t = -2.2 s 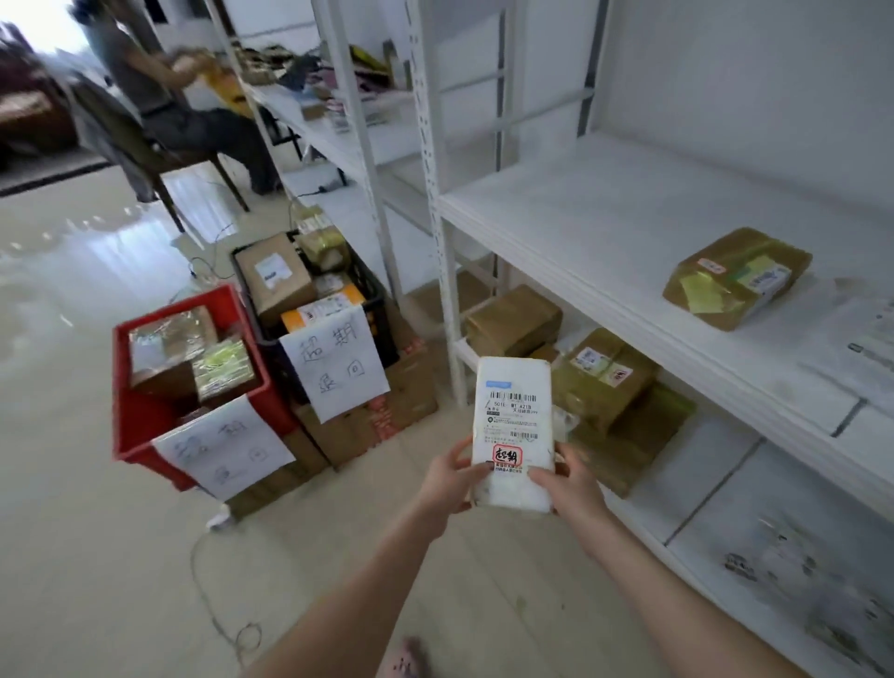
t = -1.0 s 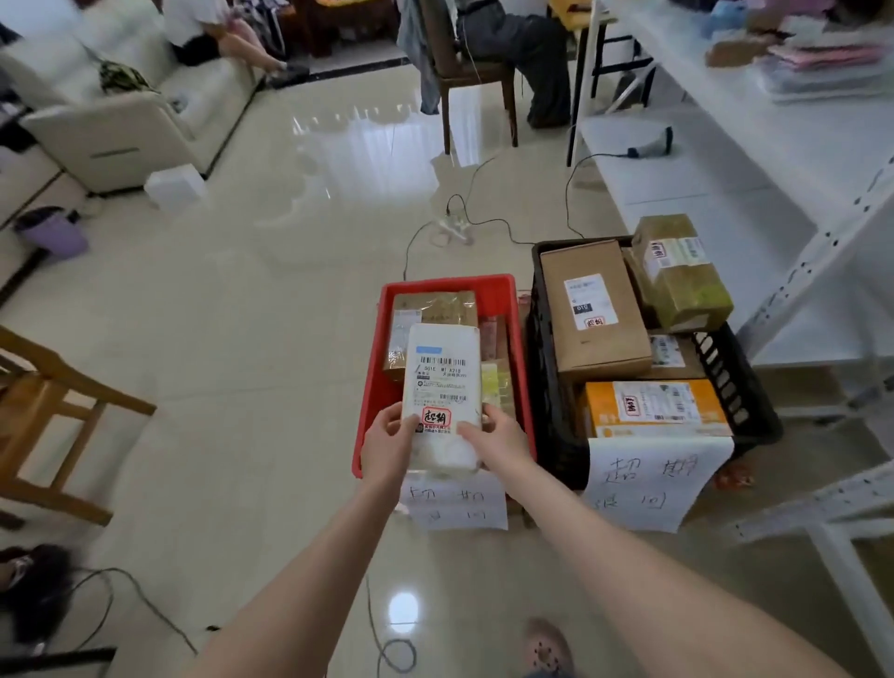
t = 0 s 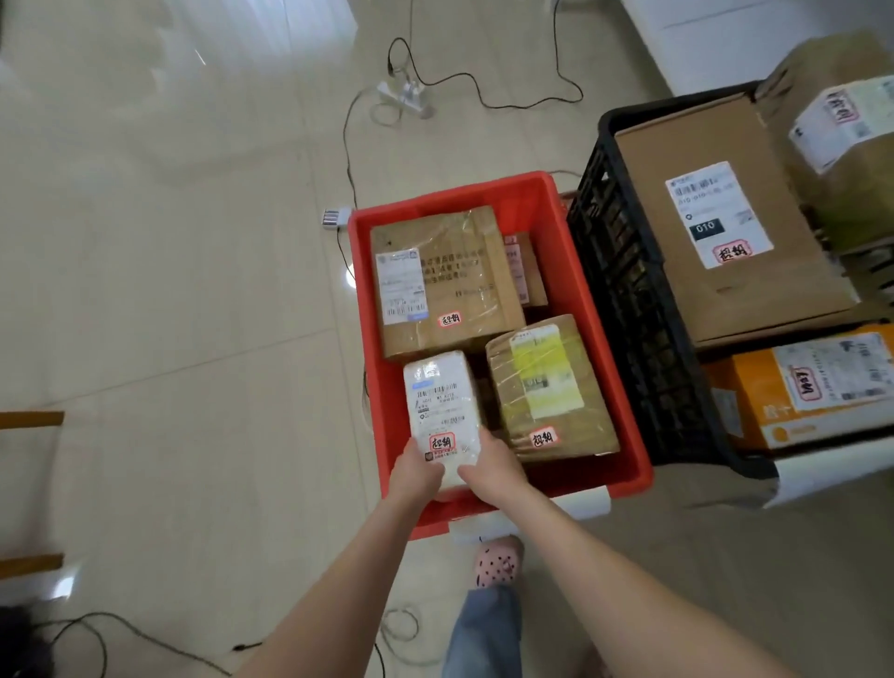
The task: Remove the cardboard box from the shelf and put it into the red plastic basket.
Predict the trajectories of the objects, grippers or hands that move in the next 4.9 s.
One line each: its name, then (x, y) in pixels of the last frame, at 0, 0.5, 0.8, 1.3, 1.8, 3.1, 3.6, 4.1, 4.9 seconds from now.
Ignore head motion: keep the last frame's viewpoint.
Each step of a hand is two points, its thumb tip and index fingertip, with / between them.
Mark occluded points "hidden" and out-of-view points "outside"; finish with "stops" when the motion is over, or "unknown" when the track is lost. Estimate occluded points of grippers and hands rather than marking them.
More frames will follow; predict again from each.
white wrapped box: (443, 418) (462, 429) stops
left hand: (432, 469)/(434, 446) (483, 411)/(481, 364) (703, 431)/(726, 367) outside outside outside outside unknown
right hand: (463, 468)/(467, 436) (543, 431)/(545, 388) (751, 473)/(778, 421) outside outside outside outside unknown

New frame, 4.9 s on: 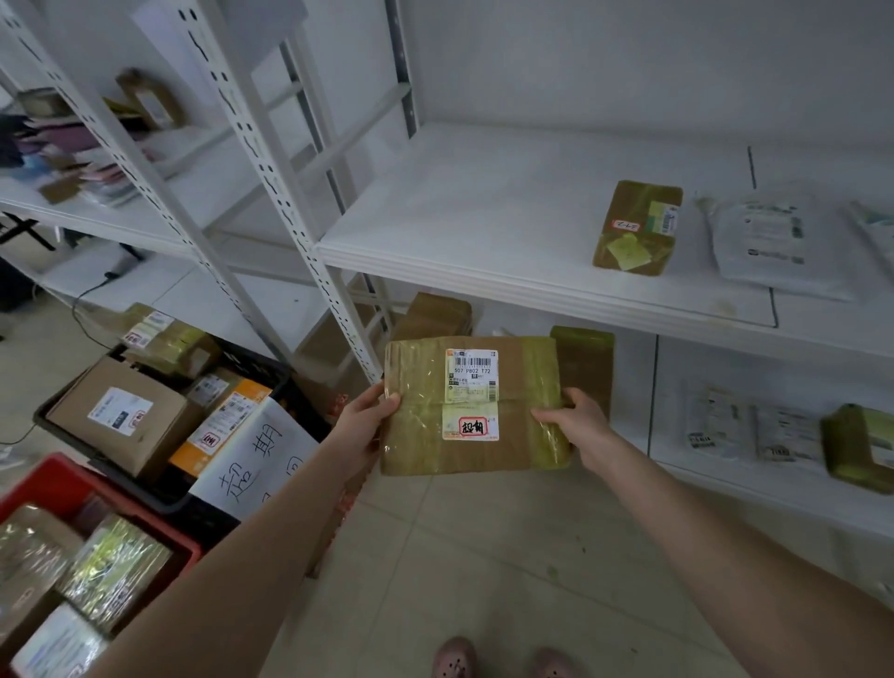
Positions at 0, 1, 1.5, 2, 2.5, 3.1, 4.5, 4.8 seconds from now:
wide yellow-taped cardboard box: (472, 404) (309, 494) (38, 587) outside outside outside outside hidden
left hand: (403, 399)/(396, 385) (226, 514)/(230, 505) outside outside outside outside (209, 452)/(227, 412) (352, 467)/(378, 423)
right hand: (528, 414)/(547, 393) (363, 448)/(380, 440) (131, 521)/(169, 500) (7, 510)/(36, 490) (33, 513)/(56, 477) (52, 513)/(60, 467) (266, 468)/(280, 420) (419, 487)/(447, 442)

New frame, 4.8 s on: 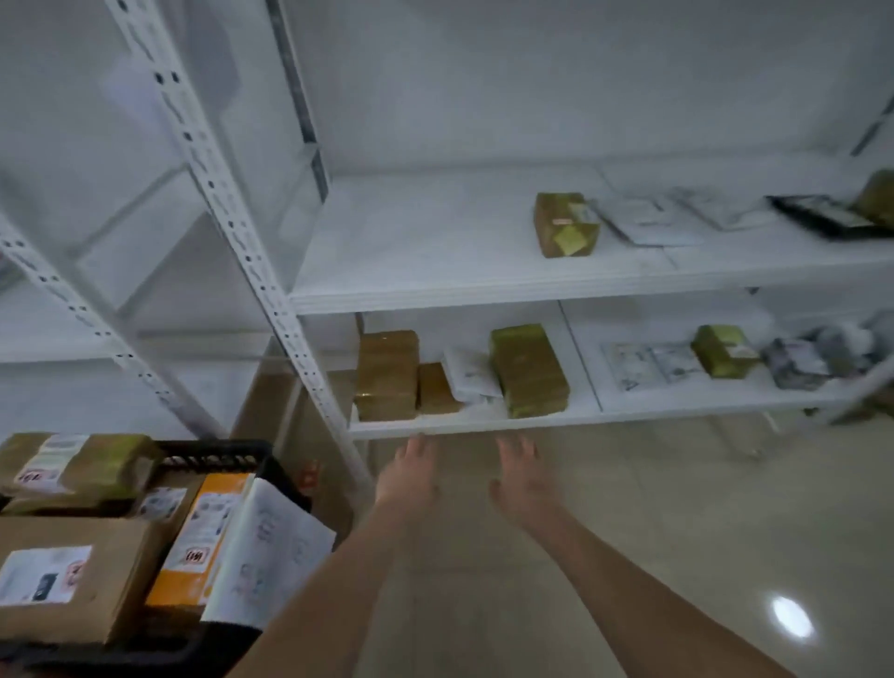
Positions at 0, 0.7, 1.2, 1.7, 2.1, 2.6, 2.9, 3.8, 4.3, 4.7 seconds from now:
long yellow-taped cardboard box: (528, 369) (528, 369) (531, 375) (546, 418) (566, 432) (619, 398) (630, 404) (628, 423) (623, 435) (609, 383)
left hand: (425, 483)/(429, 435) (549, 394)/(555, 369) (536, 386)/(520, 364) (540, 407)/(516, 410) (553, 423)/(542, 408) (575, 382)/(586, 380) (604, 361)/(612, 380) (592, 386)/(553, 341) (604, 426)/(583, 383) (602, 402)/(573, 393)
right hand: (495, 473)/(500, 427) (600, 396)/(606, 368) (560, 389)/(574, 372) (569, 405)/(577, 408) (591, 408)/(596, 414) (674, 392)/(663, 394) (685, 369)/(660, 384) (657, 427)/(638, 388) (651, 421)/(621, 372) (633, 399)/(632, 393)

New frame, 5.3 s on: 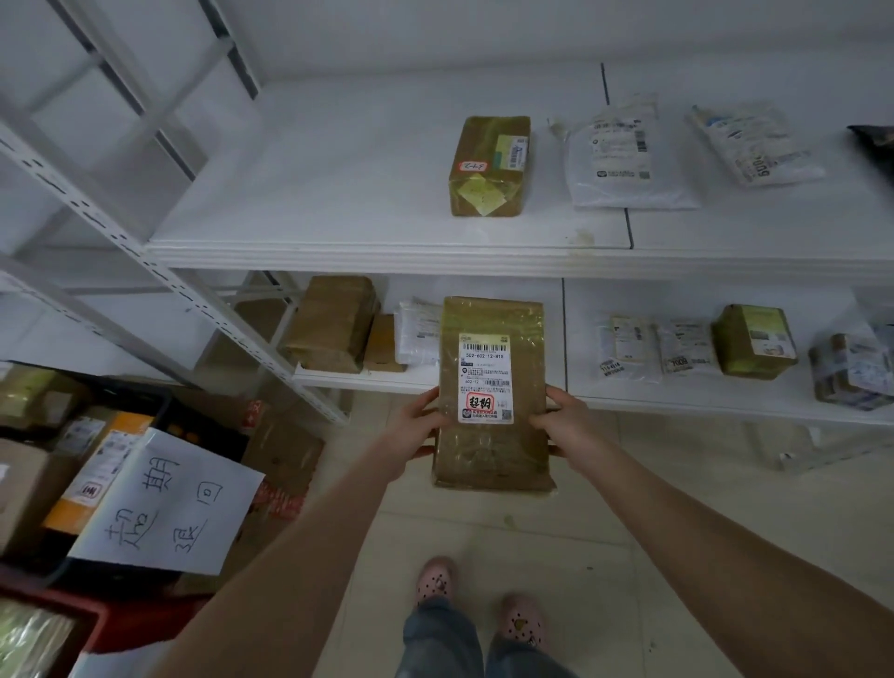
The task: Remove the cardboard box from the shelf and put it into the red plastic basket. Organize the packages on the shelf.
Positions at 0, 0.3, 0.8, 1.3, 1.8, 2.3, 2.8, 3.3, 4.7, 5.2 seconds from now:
long yellow-taped cardboard box: (492, 394) (435, 414) (251, 483) outside outside outside outside outside hidden hidden
left hand: (458, 420)/(446, 391) (413, 455)/(403, 417) (241, 504)/(233, 493) outside outside outside outside outside (361, 422)/(371, 374) (399, 369)/(399, 338)
right hand: (528, 423)/(534, 386) (485, 429)/(481, 390) (333, 456)/(332, 424) (75, 596)/(86, 561) outside outside outside outside (414, 405)/(424, 368) (424, 367)/(443, 339)

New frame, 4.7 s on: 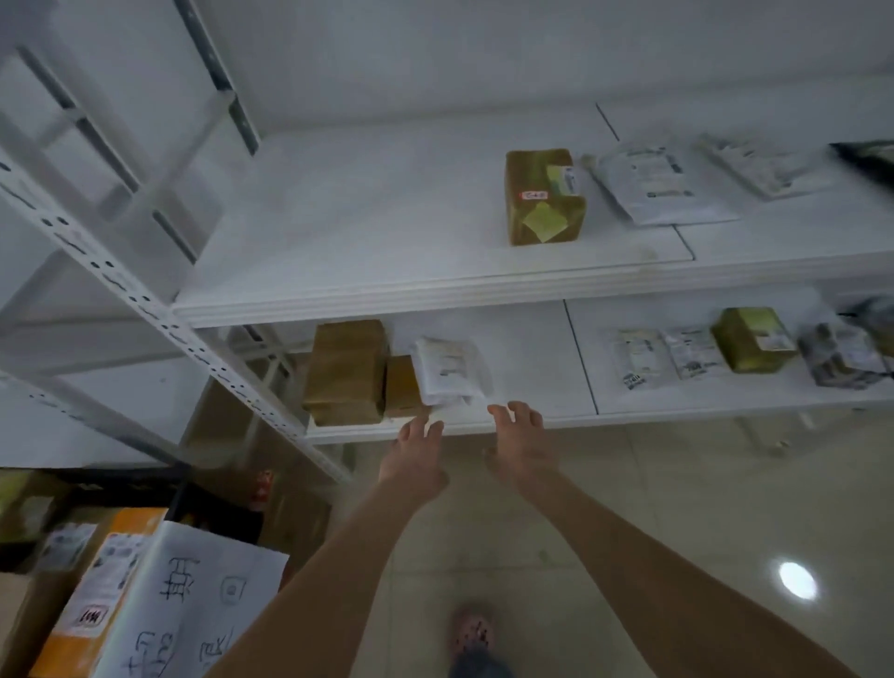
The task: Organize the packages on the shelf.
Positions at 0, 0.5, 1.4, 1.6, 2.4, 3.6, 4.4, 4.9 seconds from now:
puffy white mailer bag: (448, 369) (448, 369) (511, 361) (537, 365) (554, 389) (553, 360) stops
flat white mailer with barcode label: hidden hidden (461, 367) (472, 368) (487, 386) (494, 368) stops
small flat brown box: (404, 386) (404, 386) (404, 386) (404, 386) (404, 386) (404, 386) (433, 388) (461, 397)
left hand: (440, 469)/(438, 416) (439, 409)/(432, 377) (452, 385)/(454, 381) (459, 390)/(462, 389) (469, 404)/(476, 403) (476, 409)/(476, 376) (421, 411)/(411, 395) (431, 382)/(439, 400)
right hand: (493, 443)/(493, 402) (464, 403)/(476, 372) (516, 376)/(515, 371) (543, 383)/(542, 373) (538, 422)/(528, 401) (509, 394)/(509, 370) (440, 401)/(447, 396) (494, 398)/(485, 383)

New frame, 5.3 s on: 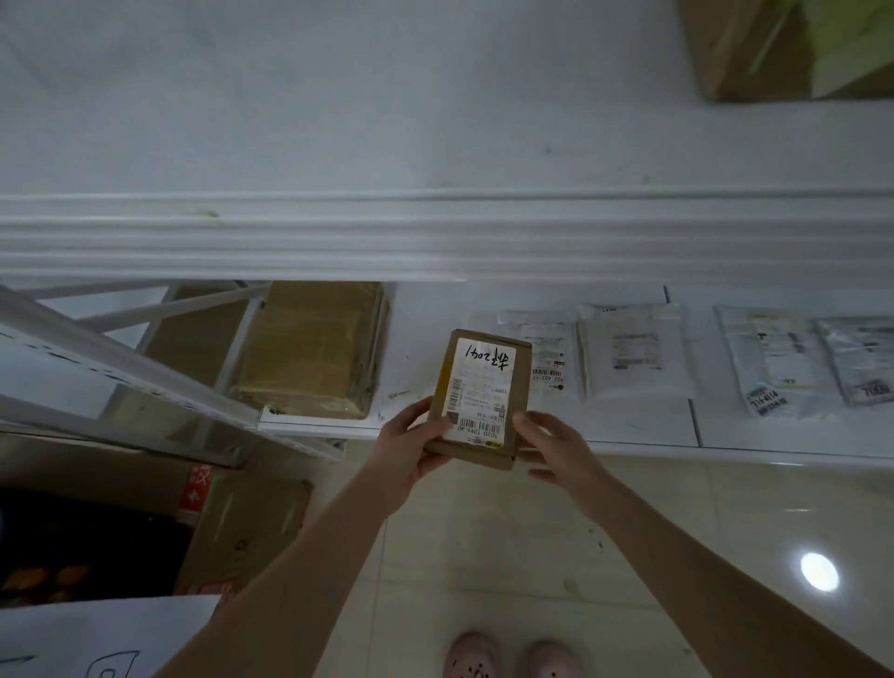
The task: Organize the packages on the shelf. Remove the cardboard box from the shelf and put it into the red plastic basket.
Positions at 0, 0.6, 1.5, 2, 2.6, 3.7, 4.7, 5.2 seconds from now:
small flat brown box: (481, 398) (474, 431) (478, 407) (443, 371) (435, 358) stops
large brown cardboard box: (313, 347) (313, 347) (313, 347) (313, 347) (319, 338) (374, 531) outside outside
left hand: (451, 421)/(447, 402) (445, 433)/(445, 388) (450, 438)/(444, 426) (410, 406)/(415, 390) (304, 358)/(290, 317) (292, 598)/(297, 555) unknown
right hand: (510, 419)/(519, 415) (509, 415)/(501, 372) (495, 468)/(498, 454) (461, 415)/(461, 411) (367, 384)/(408, 356) (432, 532)/(412, 539) unknown

